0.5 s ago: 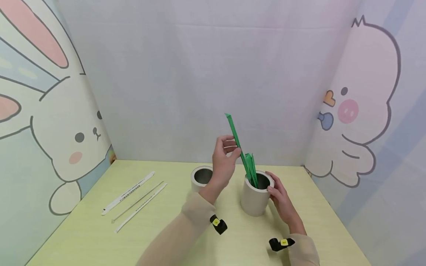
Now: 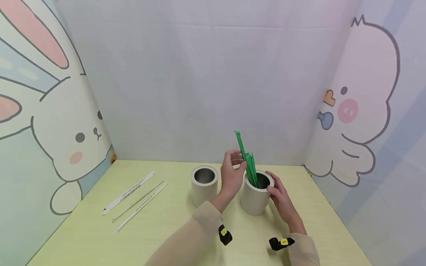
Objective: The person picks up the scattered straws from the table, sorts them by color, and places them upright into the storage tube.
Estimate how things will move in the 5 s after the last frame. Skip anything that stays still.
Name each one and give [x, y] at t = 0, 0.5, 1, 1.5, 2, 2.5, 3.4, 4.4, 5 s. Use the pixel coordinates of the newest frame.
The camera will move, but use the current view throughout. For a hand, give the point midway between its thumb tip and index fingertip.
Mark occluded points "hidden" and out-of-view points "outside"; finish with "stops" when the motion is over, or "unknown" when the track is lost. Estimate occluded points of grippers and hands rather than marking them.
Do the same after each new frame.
green wrapped straw: [246, 163] [251, 172] hidden hidden hidden hidden hidden hidden hidden
left hand: [245, 158] [248, 169] [235, 164] [201, 154] [174, 151] [165, 155] [158, 162] [155, 183] [146, 203]
right hand: [271, 180] [270, 179] [270, 180] [272, 175] [261, 162] [235, 162] [216, 173] [213, 175] [213, 175]

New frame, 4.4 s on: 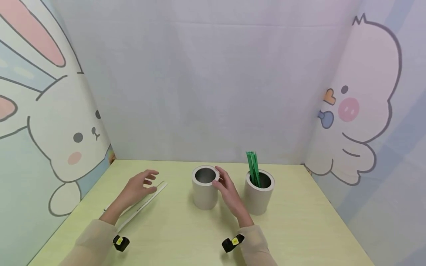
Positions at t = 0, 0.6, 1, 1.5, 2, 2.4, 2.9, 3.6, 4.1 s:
white paper-wrapped straw: [143, 205] [143, 205] [144, 206] [145, 205] [153, 192] [170, 176] [187, 157] [187, 147] [192, 153]
left hand: [155, 183] [146, 203] [144, 203] [142, 205] [155, 190] [169, 174] [184, 158] [185, 146] [190, 152]

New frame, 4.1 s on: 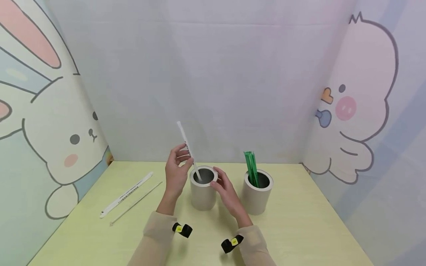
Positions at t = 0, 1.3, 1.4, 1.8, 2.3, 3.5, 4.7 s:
white paper-wrapped straw: [190, 154] [205, 174] stops
white paper-wrapped straw: [136, 203] [136, 203] [136, 203] [136, 203] [136, 203] [154, 182] [186, 153]
left hand: [188, 152] [170, 153] [166, 155] [149, 175] [134, 198] [153, 182] [183, 156]

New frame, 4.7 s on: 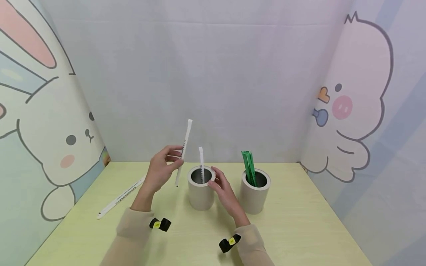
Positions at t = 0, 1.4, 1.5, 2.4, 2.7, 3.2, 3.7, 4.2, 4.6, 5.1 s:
white paper-wrapped straw: [184, 153] [180, 145] [181, 147] [199, 173] hidden hidden hidden hidden hidden hidden
white paper-wrapped straw: [124, 196] [124, 196] [124, 196] [124, 196] [124, 196] [124, 196] [124, 196] [126, 194] [128, 192] [139, 186]
left hand: [181, 156] [181, 147] [182, 149] [187, 155] [183, 152] [162, 157] [134, 182] [126, 194] [127, 195] [138, 184]

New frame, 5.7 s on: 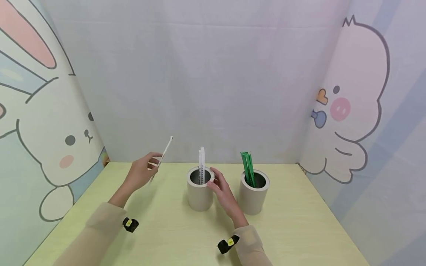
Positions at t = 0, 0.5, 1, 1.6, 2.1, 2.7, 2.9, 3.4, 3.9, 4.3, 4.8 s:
white paper-wrapped straw: [160, 161] [170, 151] [175, 146] [176, 145] [181, 149] [194, 174] [200, 174] hidden hidden hidden hidden
left hand: [157, 162] [167, 151] [172, 146] [174, 145] [179, 149] [186, 154] [183, 153] [172, 152] [146, 167] [132, 186] [125, 191]

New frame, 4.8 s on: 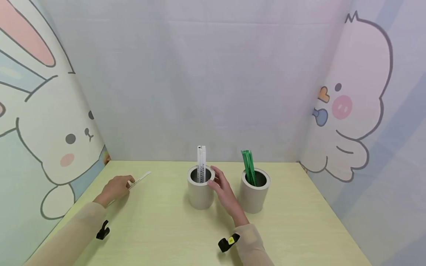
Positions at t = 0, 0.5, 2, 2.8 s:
white paper-wrapped straw: [124, 190] [127, 191] [172, 146] [182, 142]
left hand: [126, 189] [125, 189] [170, 145] [180, 140]

